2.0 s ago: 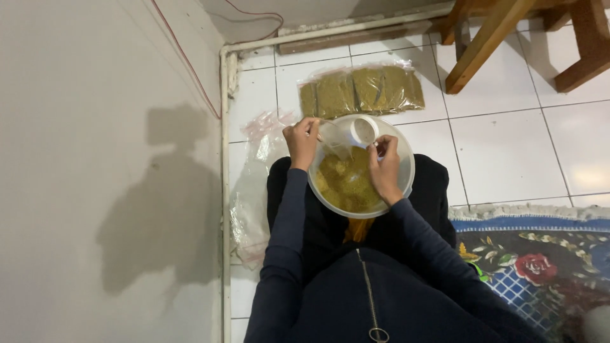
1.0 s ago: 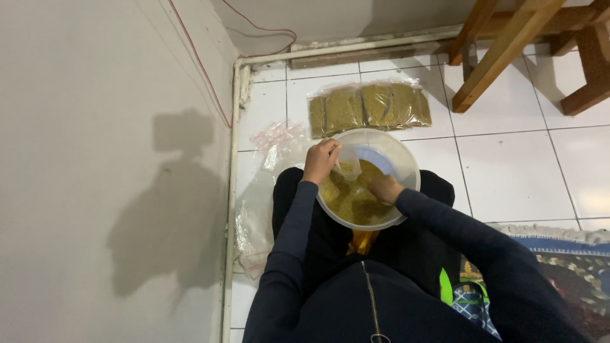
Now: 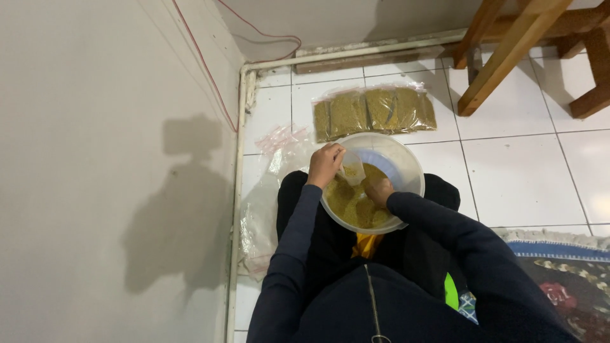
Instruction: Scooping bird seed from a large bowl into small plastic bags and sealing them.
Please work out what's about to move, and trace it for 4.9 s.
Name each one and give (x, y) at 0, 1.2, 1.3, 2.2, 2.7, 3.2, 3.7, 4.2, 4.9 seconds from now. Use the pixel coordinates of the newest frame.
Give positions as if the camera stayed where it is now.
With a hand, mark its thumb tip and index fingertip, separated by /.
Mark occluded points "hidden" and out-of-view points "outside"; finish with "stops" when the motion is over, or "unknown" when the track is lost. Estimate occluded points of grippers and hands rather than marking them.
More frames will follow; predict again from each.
small white scoop cup: hidden (350, 209) (349, 209) (362, 157) (362, 156) (362, 153) (363, 146) (370, 125) (361, 146)
right hand: (372, 191)/(374, 195) (348, 204)/(348, 201) (351, 202)/(352, 199) (376, 158)/(377, 149) (373, 159)/(378, 155) (372, 158)/(377, 154) (373, 153)/(379, 150) (381, 134)/(386, 134) (370, 154)/(375, 154)

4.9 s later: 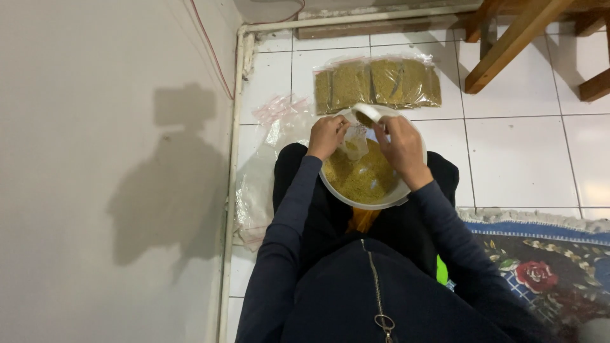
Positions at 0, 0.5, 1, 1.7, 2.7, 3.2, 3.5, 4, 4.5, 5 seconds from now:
small white scoop cup: (366, 115) (357, 129) (359, 135) (375, 163) stops
small clear zip bag: (355, 143) (353, 145) (356, 147) (361, 140) (369, 141) (370, 136) (373, 135) (376, 145) (373, 150) (361, 160)
left hand: (347, 123)/(348, 126) (343, 127)/(345, 123) (347, 124)/(346, 125) (354, 122)/(351, 130) (362, 132)/(358, 130) (355, 120)/(360, 123) (354, 122)/(356, 126) (381, 141)/(376, 110) (381, 144)/(370, 124) (365, 146)/(351, 133)
right hand: (375, 125)/(381, 124) (367, 138)/(370, 141) (374, 136)/(375, 140) (371, 151)/(372, 146) (393, 136)/(393, 134) (403, 126)/(425, 122) (401, 127)/(424, 125) (389, 136)/(408, 134) (382, 143)/(401, 140) (380, 148)/(396, 165)

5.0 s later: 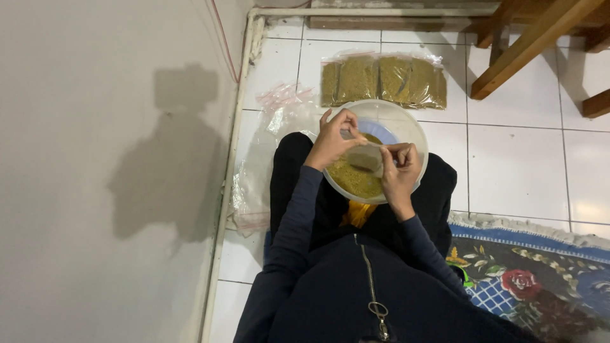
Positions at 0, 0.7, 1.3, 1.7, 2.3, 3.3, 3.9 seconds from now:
small clear zip bag: (365, 155) (368, 150) (372, 136) (370, 150) (373, 144) (374, 146) (374, 140)
left hand: (370, 142)/(358, 128) (350, 135)/(337, 125) (369, 136)/(359, 127) (371, 135)/(360, 129) (363, 130)/(363, 120) (369, 125)/(363, 125) (335, 99)/(350, 102)
right hand: (385, 145)/(400, 164) (393, 142)/(408, 158) (378, 143)/(392, 112) (378, 137)/(386, 130) (389, 135)/(404, 133) (399, 144)/(413, 156) (396, 132)/(408, 139)

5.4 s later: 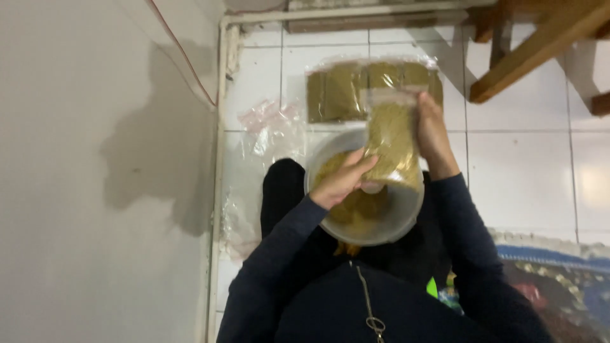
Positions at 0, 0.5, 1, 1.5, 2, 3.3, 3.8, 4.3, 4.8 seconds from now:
small clear zip bag: (392, 139) (380, 85) (374, 86) stops
small clear zip bag: hidden hidden hidden (225, 229) (209, 231) (378, 211) (361, 209) (355, 214) (347, 209)
left hand: (383, 151)/(366, 145) (378, 100)/(363, 97) (317, 122)/(324, 131) (236, 214)/(215, 208) (218, 210)/(221, 219) (363, 191)/(357, 171) (359, 200)/(359, 189) (342, 202)/(348, 200) (334, 205)/(331, 203)
right hand: (417, 87)/(402, 87) (400, 45)/(392, 55) (376, 61)/(377, 54) (358, 120)/(355, 117) (378, 143)/(375, 139) (403, 200)/(412, 189) (357, 217)/(369, 206) (356, 215)/(361, 207) (362, 206)/(364, 205)

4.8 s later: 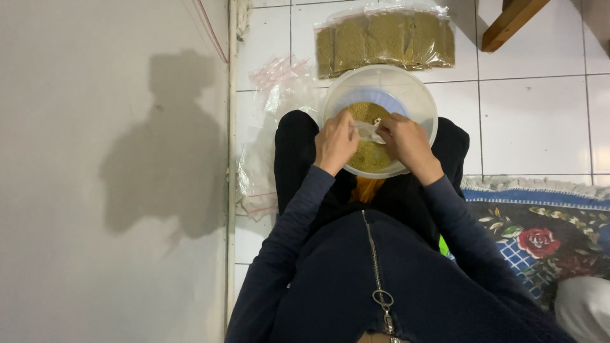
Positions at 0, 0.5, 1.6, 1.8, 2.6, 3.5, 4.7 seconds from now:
small white scoop cup: (379, 131) (379, 131) (368, 131) (370, 127) (340, 127) (365, 122) (370, 102)
small clear zip bag: (367, 132) (345, 103) (346, 94) (345, 94) (344, 96) (352, 101) (354, 113)
left hand: (354, 129)/(351, 127) (336, 95)/(342, 89) (340, 82)/(345, 75) (339, 83)/(344, 77) (340, 84)/(343, 79) (347, 88)/(355, 82) (352, 95)/(352, 96)
right hand: (381, 133)/(382, 132) (365, 81)/(369, 93) (369, 124)/(376, 122) (369, 118)/(372, 113) (339, 130)/(342, 133) (378, 117)/(385, 123) (382, 103)/(383, 110)

